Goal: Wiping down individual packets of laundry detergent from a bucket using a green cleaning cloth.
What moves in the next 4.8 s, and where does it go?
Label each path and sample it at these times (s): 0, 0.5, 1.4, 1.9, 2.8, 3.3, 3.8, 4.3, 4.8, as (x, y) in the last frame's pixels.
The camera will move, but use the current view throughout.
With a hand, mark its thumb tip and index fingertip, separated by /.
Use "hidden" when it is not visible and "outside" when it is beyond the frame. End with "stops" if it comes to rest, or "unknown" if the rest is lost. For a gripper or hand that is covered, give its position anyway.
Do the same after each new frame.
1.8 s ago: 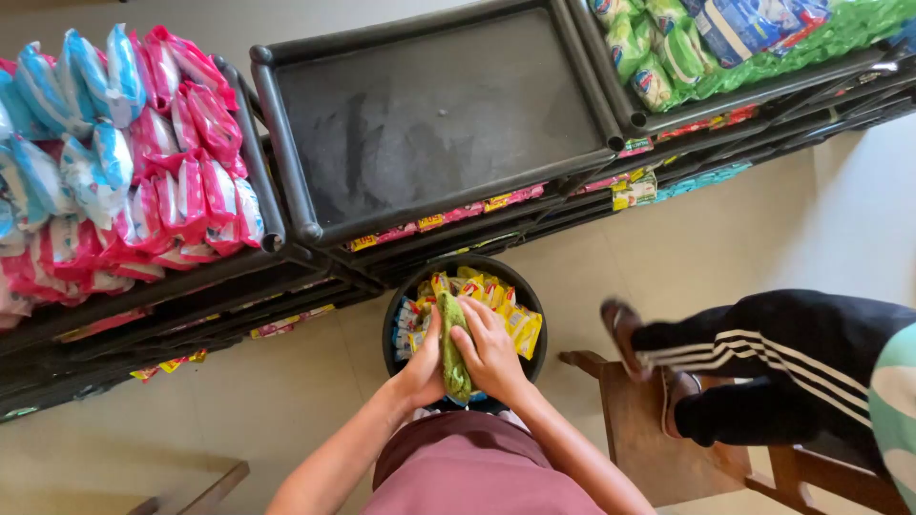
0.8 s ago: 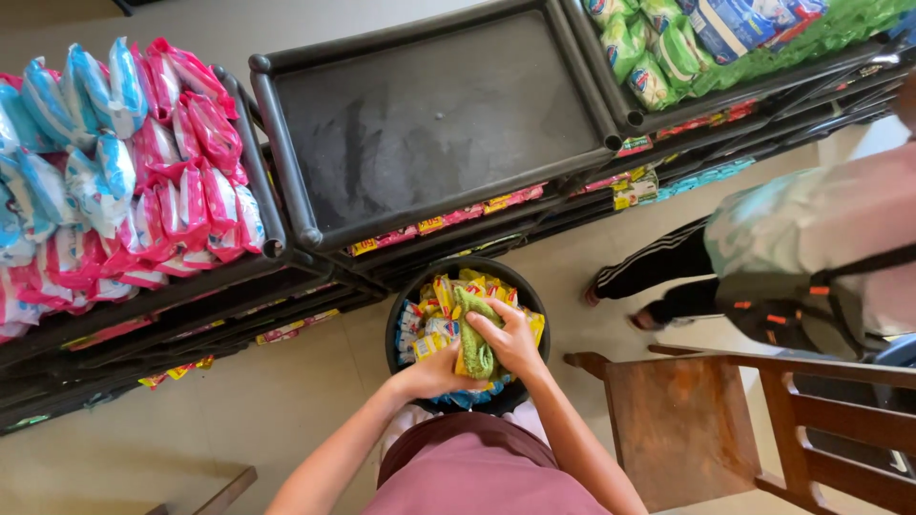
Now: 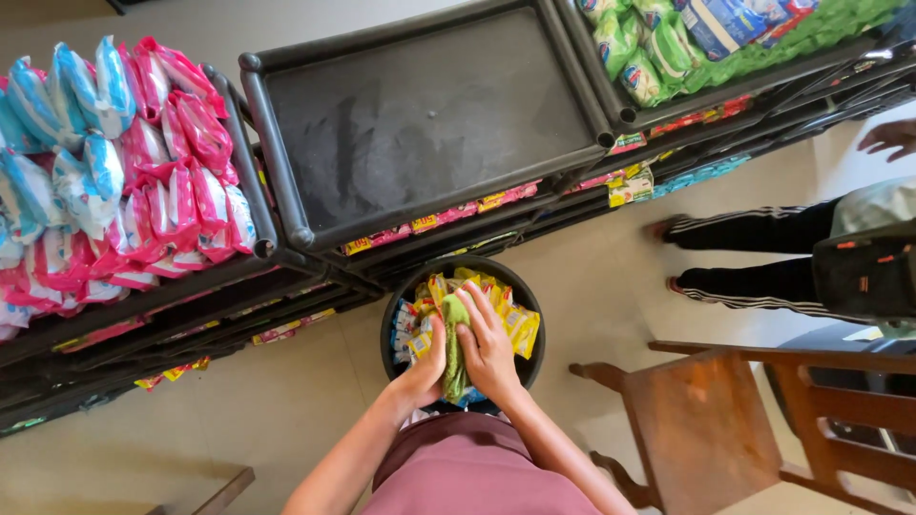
green cleaning cloth: (455, 345) (436, 351) (432, 345) (428, 348) (463, 345) (505, 320) (455, 336) (442, 332) (424, 320)
yellow detergent packets: (448, 293) (432, 307) (423, 308) (421, 309) (447, 364) (461, 345) (419, 311) (399, 318) (385, 315)
left hand: (440, 309)/(480, 317) (413, 315)/(461, 314) (395, 311)/(459, 311) (391, 310)/(461, 314) (457, 413)/(467, 385) (498, 382)/(489, 394) (428, 303)/(467, 298) (407, 302)/(441, 291) (393, 300)/(427, 291)
right hand: (458, 326)/(457, 294) (441, 346)/(442, 309) (432, 350)/(425, 318) (435, 342)/(428, 312) (456, 316)/(451, 318) (521, 286)/(498, 283) (453, 343)/(448, 312) (438, 343)/(435, 308) (418, 336)/(411, 306)

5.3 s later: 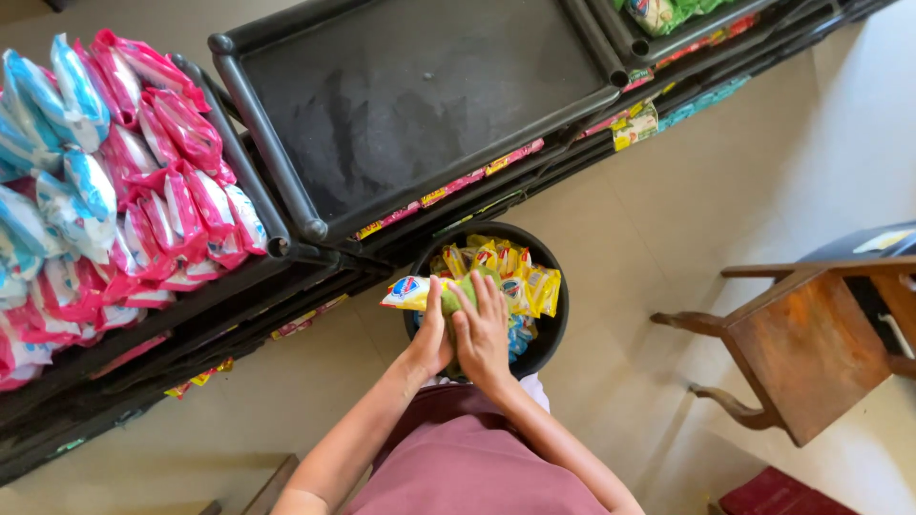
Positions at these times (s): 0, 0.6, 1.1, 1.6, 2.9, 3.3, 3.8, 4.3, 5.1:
green cleaning cloth: (459, 295) (463, 288) (489, 329) (505, 329) (568, 291) (606, 271) (516, 285) (487, 311) (494, 298)
yellow detergent packets: (417, 293) (418, 281) (444, 289) (475, 324) (480, 332) (483, 319) (471, 301) stops
left hand: (432, 278)/(476, 274) (434, 268)/(471, 262) (494, 286)/(508, 292) (473, 303)/(492, 301) (444, 310)/(487, 305) (434, 305)/(496, 294) (436, 298)/(491, 279) (440, 309)/(496, 293) (432, 302)/(494, 287)
right hand: (456, 314)/(449, 282) (451, 315)/(451, 281) (495, 302)/(484, 286) (495, 297)/(497, 314) (592, 280)/(571, 254) (669, 264)/(634, 230) (514, 319)/(511, 342) (477, 334)/(478, 298) (495, 309)/(485, 274)

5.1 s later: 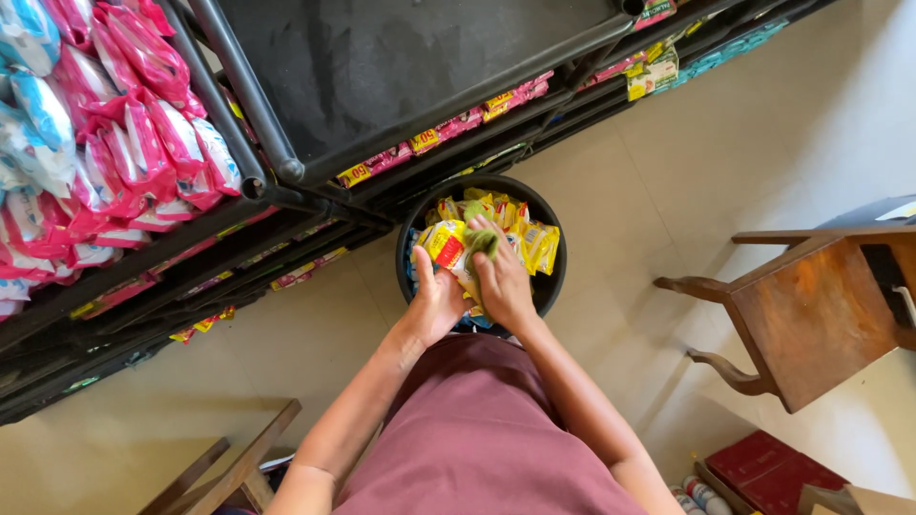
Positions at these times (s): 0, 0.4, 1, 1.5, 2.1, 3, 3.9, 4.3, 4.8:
green cleaning cloth: (479, 246) (477, 247) (502, 270) (502, 273) (507, 282) (572, 278) (548, 257) (519, 246) (484, 246)
yellow detergent packets: (448, 250) (450, 252) (471, 257) (473, 264) (477, 269) (460, 260) (447, 265) (454, 261) (455, 245)
left hand: (412, 244)/(481, 236) (418, 248)/(481, 239) (489, 255)/(481, 241) (494, 275)/(486, 281) (496, 282)/(492, 276) (457, 266)/(481, 250) (431, 253)/(449, 240) (437, 243)/(466, 237) (439, 244)/(491, 235)
right hand: (478, 257)/(472, 221) (469, 266)/(468, 233) (515, 240)/(492, 252) (512, 242)/(488, 262) (520, 249)/(495, 259) (642, 258)/(606, 260) (576, 260)/(565, 247) (497, 259)/(508, 272) (463, 280)/(473, 243)

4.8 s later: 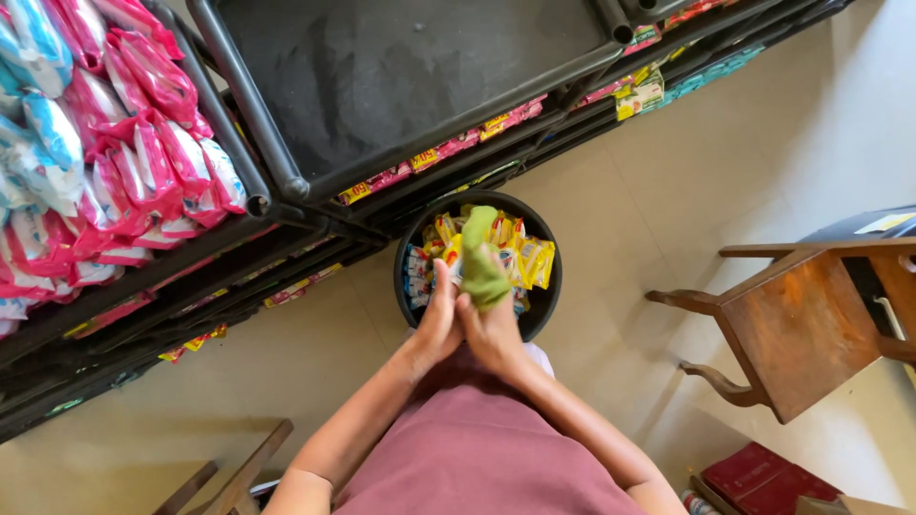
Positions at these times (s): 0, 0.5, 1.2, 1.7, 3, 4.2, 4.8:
green cleaning cloth: (481, 257) (460, 255) (491, 307) (502, 291) (560, 260) (476, 256) (479, 259)
yellow detergent packets: (452, 257) (458, 262) (466, 267) (483, 256) (469, 265) hidden hidden
left hand: (437, 257)/(487, 247) (410, 250)/(462, 235) (477, 271)/(478, 246) (447, 269)/(493, 280) (426, 248)/(481, 243) (428, 253)/(474, 230) (442, 254)/(484, 244)
right hand: (461, 291)/(470, 255) (447, 306)/(448, 268) (491, 248)/(478, 257) (512, 221)/(492, 232) (622, 247)/(601, 237) (451, 303)/(464, 252) (463, 297)/(457, 262)

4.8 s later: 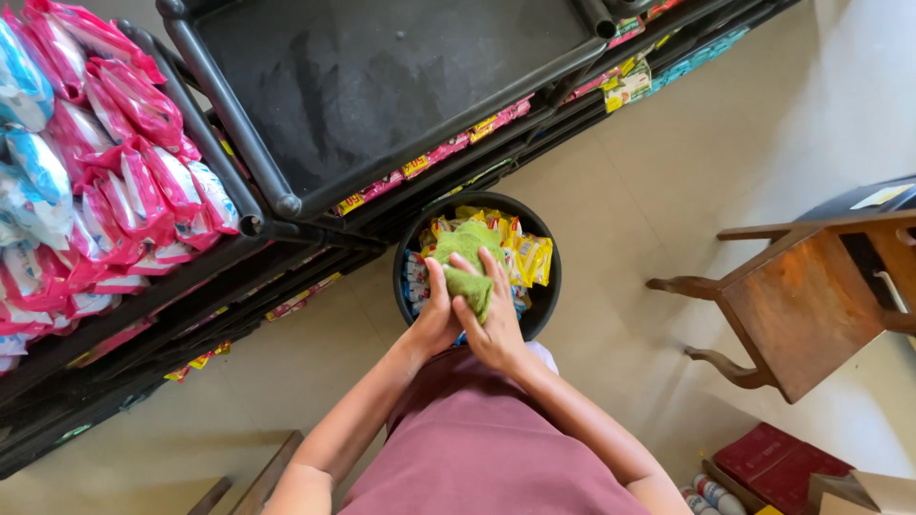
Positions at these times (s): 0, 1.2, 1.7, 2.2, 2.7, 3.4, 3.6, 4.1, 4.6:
green cleaning cloth: (469, 262) (485, 252) (498, 251) (499, 253) (498, 264) (525, 289) (525, 285) (522, 281) (587, 260)
yellow detergent packets: hidden (451, 255) (462, 257) (466, 263) (468, 263) (476, 278) (485, 282) (475, 283) (454, 264)
left hand: (432, 258)/(475, 246) (423, 258)/(482, 236) (434, 260)/(493, 244) (436, 254)/(495, 243) (481, 278)/(494, 279) (455, 246)/(474, 243) (465, 271)/(490, 280) (464, 288)/(491, 285) (428, 253)/(463, 251)
right hand: (455, 301)/(448, 265) (473, 273)/(476, 234) (482, 279)/(490, 238) (487, 273)/(498, 231) (502, 249)/(498, 259) (495, 303)/(505, 275) (506, 289)/(514, 270) (493, 285)/(491, 307) (613, 265)/(614, 249)

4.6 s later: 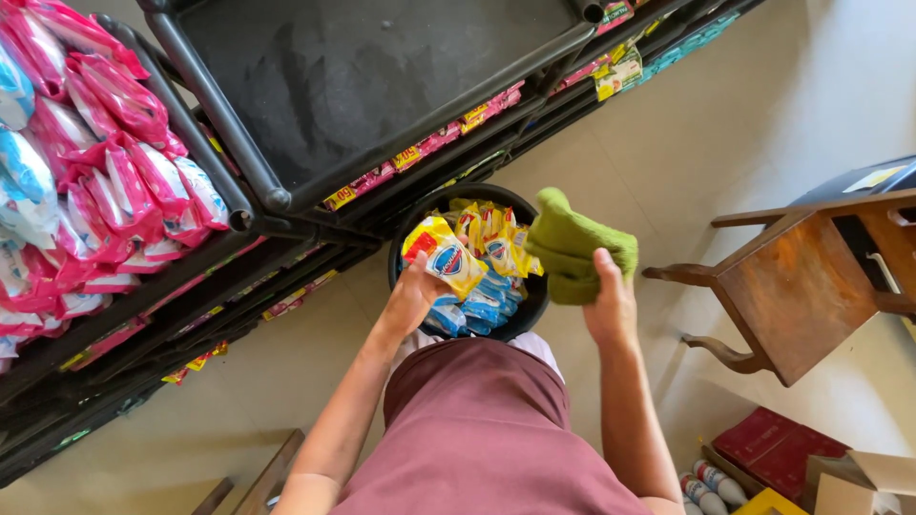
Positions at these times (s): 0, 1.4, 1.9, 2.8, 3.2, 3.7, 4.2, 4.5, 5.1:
green cleaning cloth: (578, 250) (474, 245) (474, 252) (486, 253) (497, 265) (498, 268) (509, 267) (523, 260) (511, 273)
yellow detergent packets: (445, 257) (436, 250) (439, 251) (447, 250) (461, 257) (461, 260) (456, 259) (465, 267) (463, 268)
left hand: (419, 246)/(455, 244) (437, 263)/(480, 246) (430, 256)/(480, 244) (431, 254)/(486, 242) (419, 254)/(471, 239) (408, 253)/(467, 239) (409, 256)/(451, 238) (463, 293)/(477, 263) (468, 301)/(475, 268)
right hand: (604, 254)/(605, 239) (457, 277)/(456, 235) (463, 263)/(464, 226) (465, 244)/(480, 227) (495, 242)/(499, 241) (510, 248)/(514, 242) (520, 221)/(531, 234) (527, 210)/(527, 230) (508, 254)/(497, 274)

